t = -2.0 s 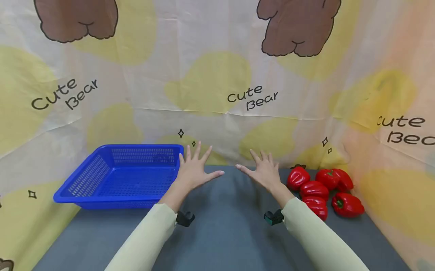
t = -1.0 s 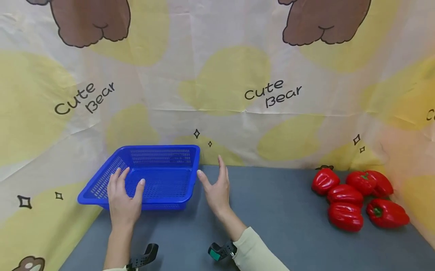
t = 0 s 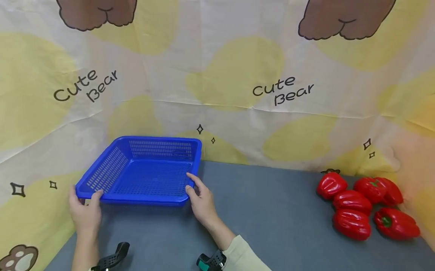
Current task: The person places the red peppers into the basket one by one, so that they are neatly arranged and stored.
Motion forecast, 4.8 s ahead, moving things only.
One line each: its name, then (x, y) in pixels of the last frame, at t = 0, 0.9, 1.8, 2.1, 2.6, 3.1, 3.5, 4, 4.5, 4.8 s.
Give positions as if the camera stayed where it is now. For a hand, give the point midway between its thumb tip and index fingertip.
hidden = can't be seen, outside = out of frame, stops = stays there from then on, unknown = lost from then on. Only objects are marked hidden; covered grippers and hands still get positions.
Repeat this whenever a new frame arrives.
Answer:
blue plastic basket: (145, 171) (165, 174) (189, 175) (195, 175) (210, 175) (232, 178) (243, 179) (261, 180) (260, 181) (251, 180)
left hand: (79, 188) (102, 178) (133, 176) (141, 177) (156, 178) (176, 181) (188, 186) (208, 190) (206, 186) (196, 184)
right hand: (184, 179) (208, 183) (232, 185) (240, 186) (259, 186) (281, 192) (296, 197) (317, 201) (318, 200) (308, 200)

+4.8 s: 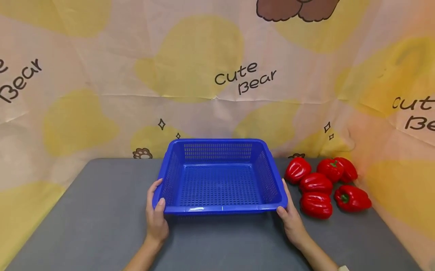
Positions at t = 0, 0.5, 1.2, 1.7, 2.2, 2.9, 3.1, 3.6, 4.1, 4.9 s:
left hand: (159, 189) (161, 190) (160, 190) (159, 190) (159, 189) (165, 171) (166, 168) (166, 163) (162, 166) (165, 170)
right hand: (277, 190) (277, 192) (314, 197) (310, 198) (311, 203) (309, 201) stops

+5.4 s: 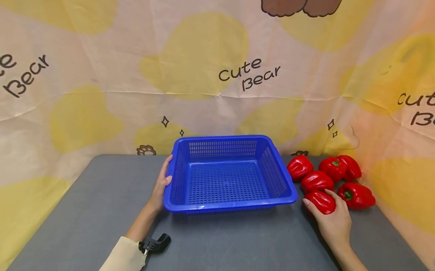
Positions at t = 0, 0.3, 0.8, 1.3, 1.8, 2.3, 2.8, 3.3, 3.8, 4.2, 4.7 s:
red bell pepper: (319, 203) (316, 204) (325, 202) (325, 170) (284, 148) (266, 145) (253, 159) (251, 162) (248, 167) (250, 172) (255, 179)
right hand: (317, 195) (312, 195) (321, 190) (317, 158) (288, 132) (261, 138) (247, 154) (244, 160) (242, 167) (244, 172) (249, 181)

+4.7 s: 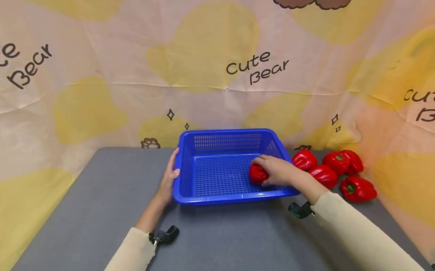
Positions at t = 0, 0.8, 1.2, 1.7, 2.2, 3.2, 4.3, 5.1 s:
right hand: (255, 175) (285, 149) (309, 152) (321, 155) (313, 167) (312, 168) (327, 166) (318, 164)

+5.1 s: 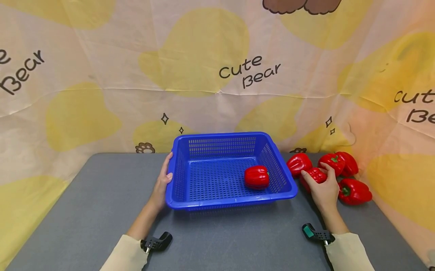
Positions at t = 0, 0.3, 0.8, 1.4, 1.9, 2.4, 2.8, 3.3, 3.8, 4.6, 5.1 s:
red bell pepper: (314, 179) (314, 179) (308, 180) (307, 184) (305, 185) (312, 192) (317, 175) (297, 157) (256, 150) (249, 152) (248, 151)
right hand: (312, 167) (312, 166) (315, 166) (303, 175) (299, 180) (303, 188) (310, 170) (290, 154) (250, 150) (244, 150) (245, 146)

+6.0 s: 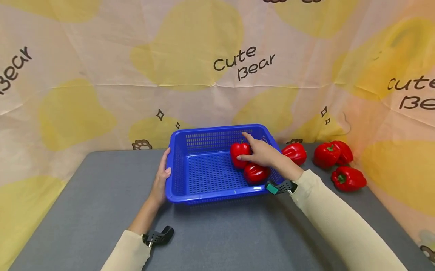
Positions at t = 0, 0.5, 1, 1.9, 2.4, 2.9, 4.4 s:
red bell pepper: (241, 155) (245, 154) (248, 153) stops
right hand: (238, 146) (240, 148) (241, 149) (240, 152) (241, 152) (269, 147) (342, 171)

